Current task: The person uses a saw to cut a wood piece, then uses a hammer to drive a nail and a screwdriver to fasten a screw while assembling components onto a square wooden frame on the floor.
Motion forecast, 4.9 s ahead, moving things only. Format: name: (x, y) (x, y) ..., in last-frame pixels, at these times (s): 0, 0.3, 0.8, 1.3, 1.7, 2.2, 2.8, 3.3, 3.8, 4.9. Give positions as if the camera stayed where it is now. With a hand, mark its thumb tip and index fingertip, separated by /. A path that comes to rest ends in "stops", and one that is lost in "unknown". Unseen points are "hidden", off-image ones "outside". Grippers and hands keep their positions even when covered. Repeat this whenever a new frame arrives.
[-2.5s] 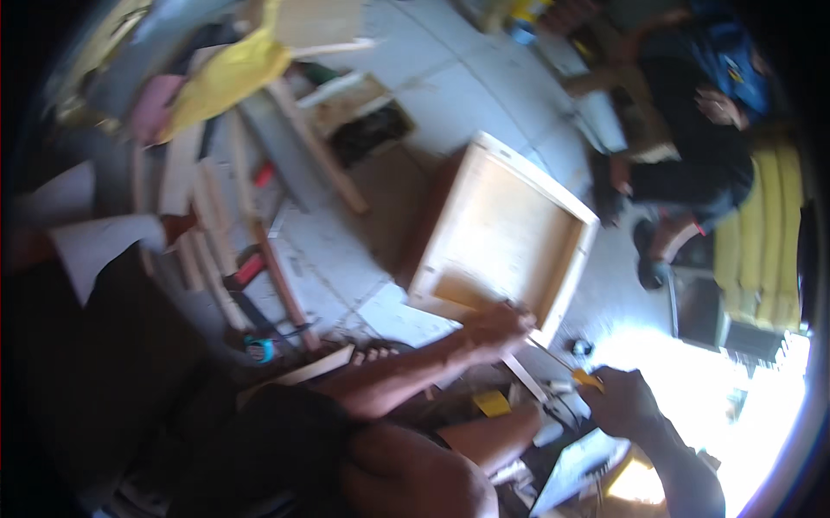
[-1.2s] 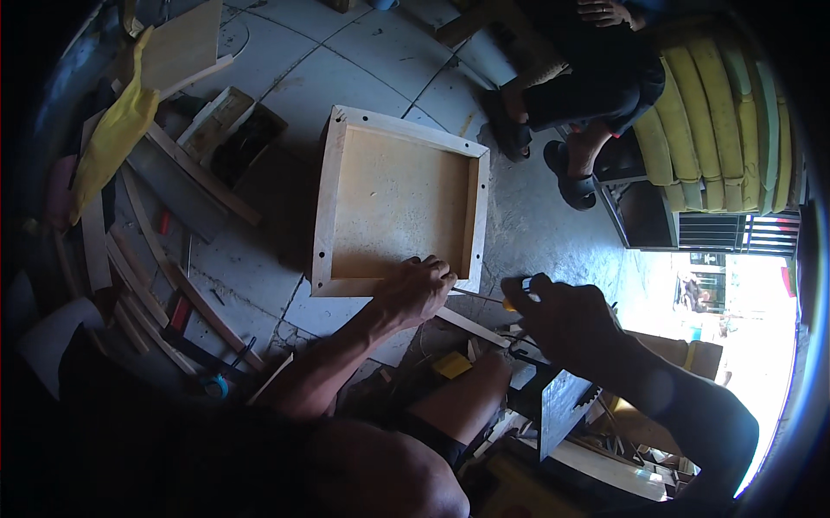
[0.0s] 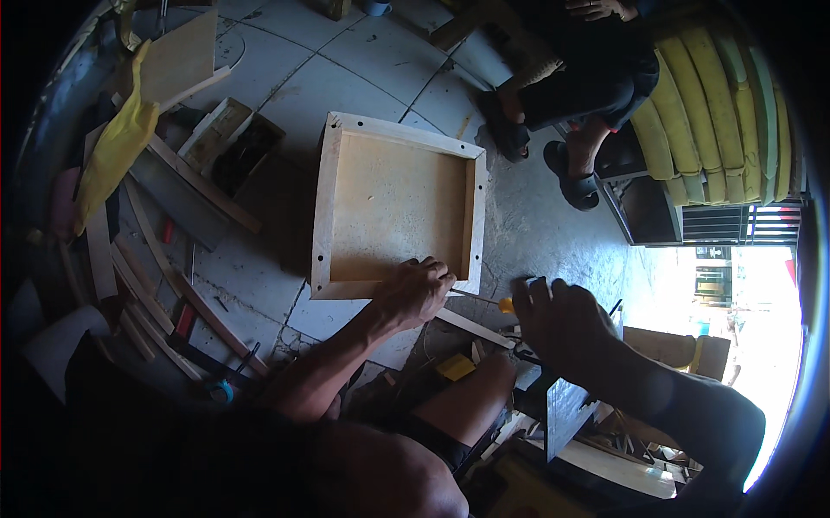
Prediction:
yellow-handled screwdriver: (507, 306) (504, 294) (507, 299) (507, 300) (506, 303) (509, 301) (513, 289) stops
left hand: (441, 297)/(442, 280) (433, 293)/(434, 277) (444, 299)/(446, 282) (441, 294)/(443, 280) (407, 298)/(422, 264) (330, 295)/(319, 257) (336, 300)/(323, 274) stops
right hand: (518, 323)/(532, 302) (513, 310)/(524, 288) (524, 320)/(537, 301) (521, 326)/(527, 302) (532, 322)/(526, 295) (534, 320)/(527, 294) (529, 299)/(535, 285) (528, 306)/(543, 287) (531, 313)/(541, 293) (524, 321)/(528, 291)

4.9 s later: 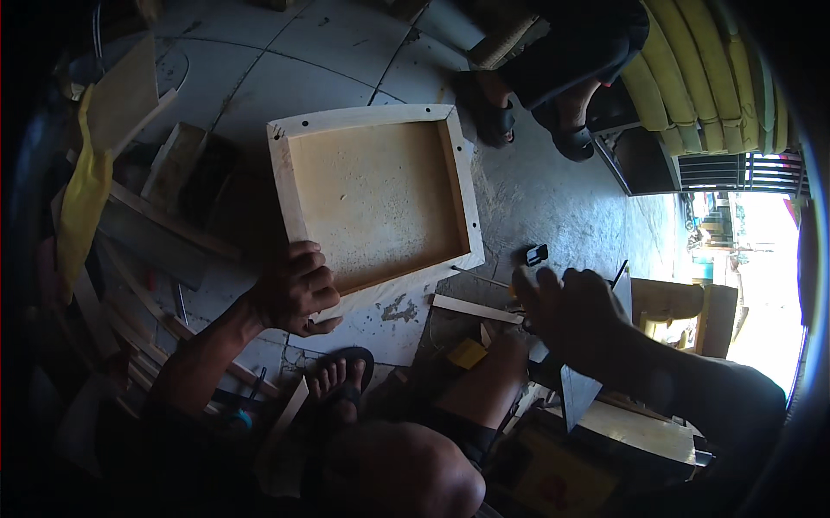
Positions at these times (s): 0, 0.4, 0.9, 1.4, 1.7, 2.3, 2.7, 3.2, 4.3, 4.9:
square wooden frame with orange-brown sides: (376, 205) (376, 204) (377, 201) (376, 198) (375, 205) (372, 207) (369, 191) (379, 214) (399, 240) (383, 250)
yellow-handled screwdriver: (514, 289) (520, 295) (520, 291) (518, 286) (507, 291) (510, 285) (519, 284) (510, 410) (476, 404) (422, 388)
left hand: (338, 320)/(320, 299) (340, 321)/(320, 299) (336, 317)/(320, 295) (335, 316)/(322, 296) (333, 321)/(317, 300) (337, 320)/(318, 303) (344, 309)/(328, 290) (407, 343)/(387, 308) (452, 294)/(468, 273) (464, 272)/(475, 249)
right hand: (532, 322)/(534, 289) (525, 312)/(528, 287) (520, 309)/(525, 281) (518, 307)/(526, 293) (524, 325)/(522, 296) (526, 319)/(510, 284) (524, 298)/(522, 282) (503, 415)/(503, 397) (463, 446)/(467, 441) (413, 397)/(419, 382)

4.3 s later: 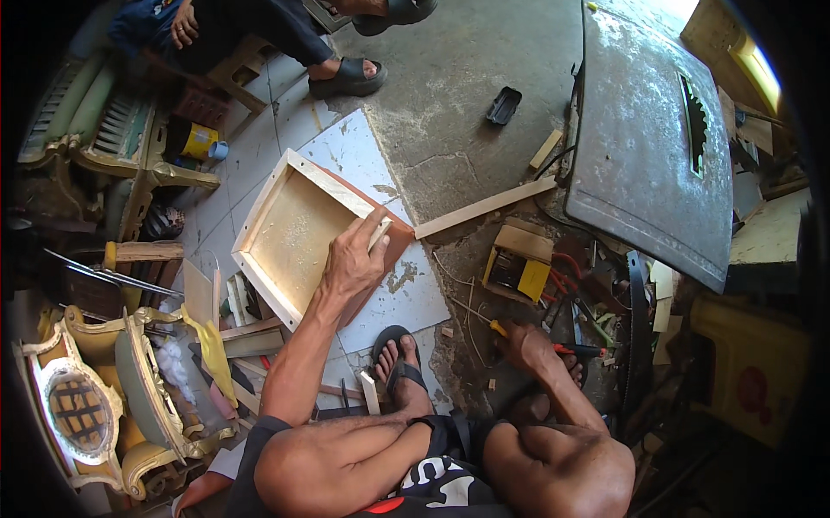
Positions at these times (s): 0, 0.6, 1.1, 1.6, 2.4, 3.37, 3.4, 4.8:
square wooden frame with orange-brown sides: (314, 240) (320, 252) (315, 254) (318, 259) (321, 263) (327, 263) (326, 266) (323, 256)
yellow-handled screwdriver: (497, 326) (493, 329) (474, 355) stops
left hand: (383, 237)/(381, 208) (379, 211)/(373, 185) (384, 203)/(371, 192) (377, 223)/(368, 204) (373, 226)/(367, 214) (383, 285)/(374, 280) (384, 283)/(375, 277) (373, 269)/(371, 254)
right hand: (518, 388)/(523, 380) (493, 344)/(496, 324) (563, 302)/(574, 286) (582, 339)/(587, 329) (583, 369)/(584, 362) (605, 347)/(608, 337) (606, 345)/(609, 336) (545, 336)/(546, 325)

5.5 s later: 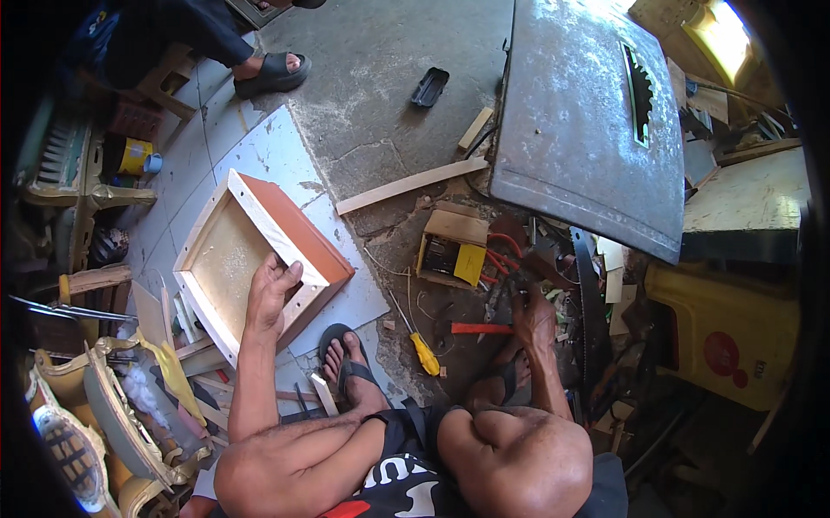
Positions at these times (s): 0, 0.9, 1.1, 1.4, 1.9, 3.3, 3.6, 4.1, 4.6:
hammer with orange and black handle: (495, 329) (493, 328) (488, 339) (386, 329) (344, 312) stops
small metal knife: (525, 298) (496, 291) (486, 287) (382, 233) (318, 182) (317, 186) (312, 181) (316, 180) (332, 166)
left hand: (300, 264)/(298, 246) (291, 178)/(290, 186) (297, 173)/(295, 178) (292, 175)/(289, 179) (289, 176)/(288, 177) stops
right hand: (518, 299)/(519, 288) (511, 321)/(496, 309) (505, 311)/(503, 296) (394, 269)/(396, 232) (321, 198)/(327, 182) (316, 200)/(322, 189) (316, 195)/(320, 183) (315, 191)/(317, 179) (331, 185)/(336, 180)

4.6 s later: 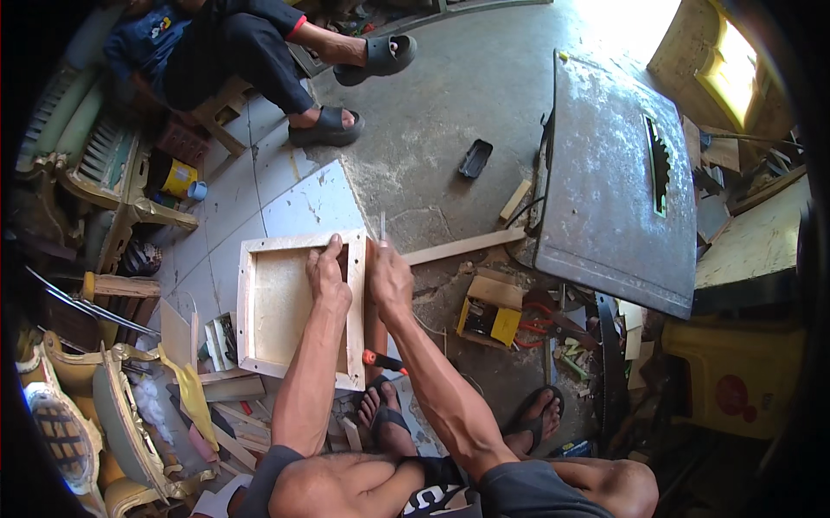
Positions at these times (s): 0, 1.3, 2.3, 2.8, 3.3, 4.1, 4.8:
small metal knife: (383, 229) (371, 321) (368, 313) (375, 312) (370, 320) (370, 329) (367, 322)
left hand: (338, 239)/(335, 236) (350, 308)/(346, 296) stops
right hand: (383, 247)/(384, 242) (383, 327)/(372, 317) (381, 320)/(373, 308) (389, 320)/(383, 307) (385, 329)/(376, 317) (385, 324)/(377, 310) (381, 327)/(370, 319)

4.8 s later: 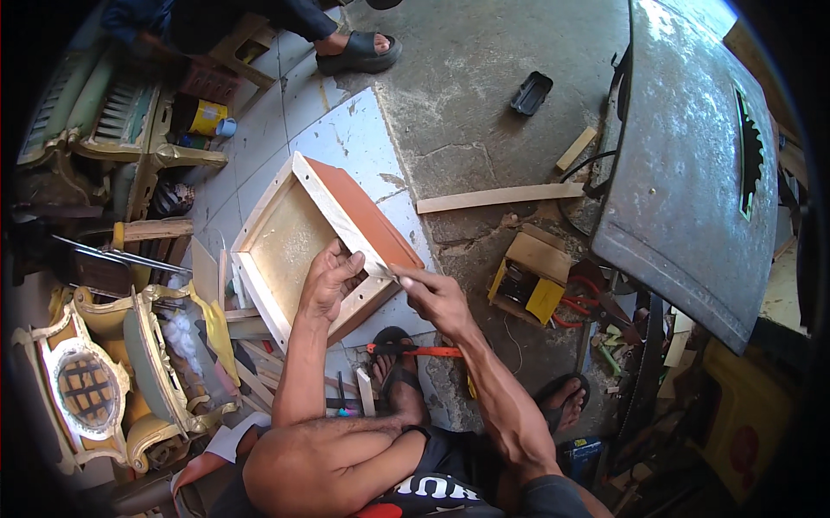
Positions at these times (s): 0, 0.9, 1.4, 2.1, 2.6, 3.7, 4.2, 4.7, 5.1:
square wooden frame with orange-brown sides: (319, 251) (315, 250) (315, 251) (312, 252) (308, 255) (337, 251) (314, 260) stops
hammer with orange and black handle: (421, 351) (421, 351) (421, 351) (421, 351) (421, 351) (421, 351) (421, 351) (416, 350) (464, 362)
small metal knife: (388, 272) (459, 223) hidden hidden hidden hidden hidden hidden hidden
yellow cardboard box of screws: (530, 281) (530, 281) (530, 281) (529, 283) (534, 269) hidden hidden (480, 297) (480, 297)
left hand: (363, 254)/(365, 236) (366, 257)/(366, 239) (371, 262)/(372, 246) (370, 260)/(371, 244) (374, 260)/(376, 243) (417, 252)/(410, 242) (391, 266)/(382, 247) (395, 262)/(394, 256) (394, 260)/(393, 255)
right hand: (403, 280)/(392, 268) (473, 238)/(472, 222) (582, 277)/(584, 259) (571, 326)/(571, 319) (553, 293)/(555, 288) (397, 264)/(394, 255) (389, 261)/(392, 254) (460, 333)/(465, 321) (465, 377)/(468, 362)

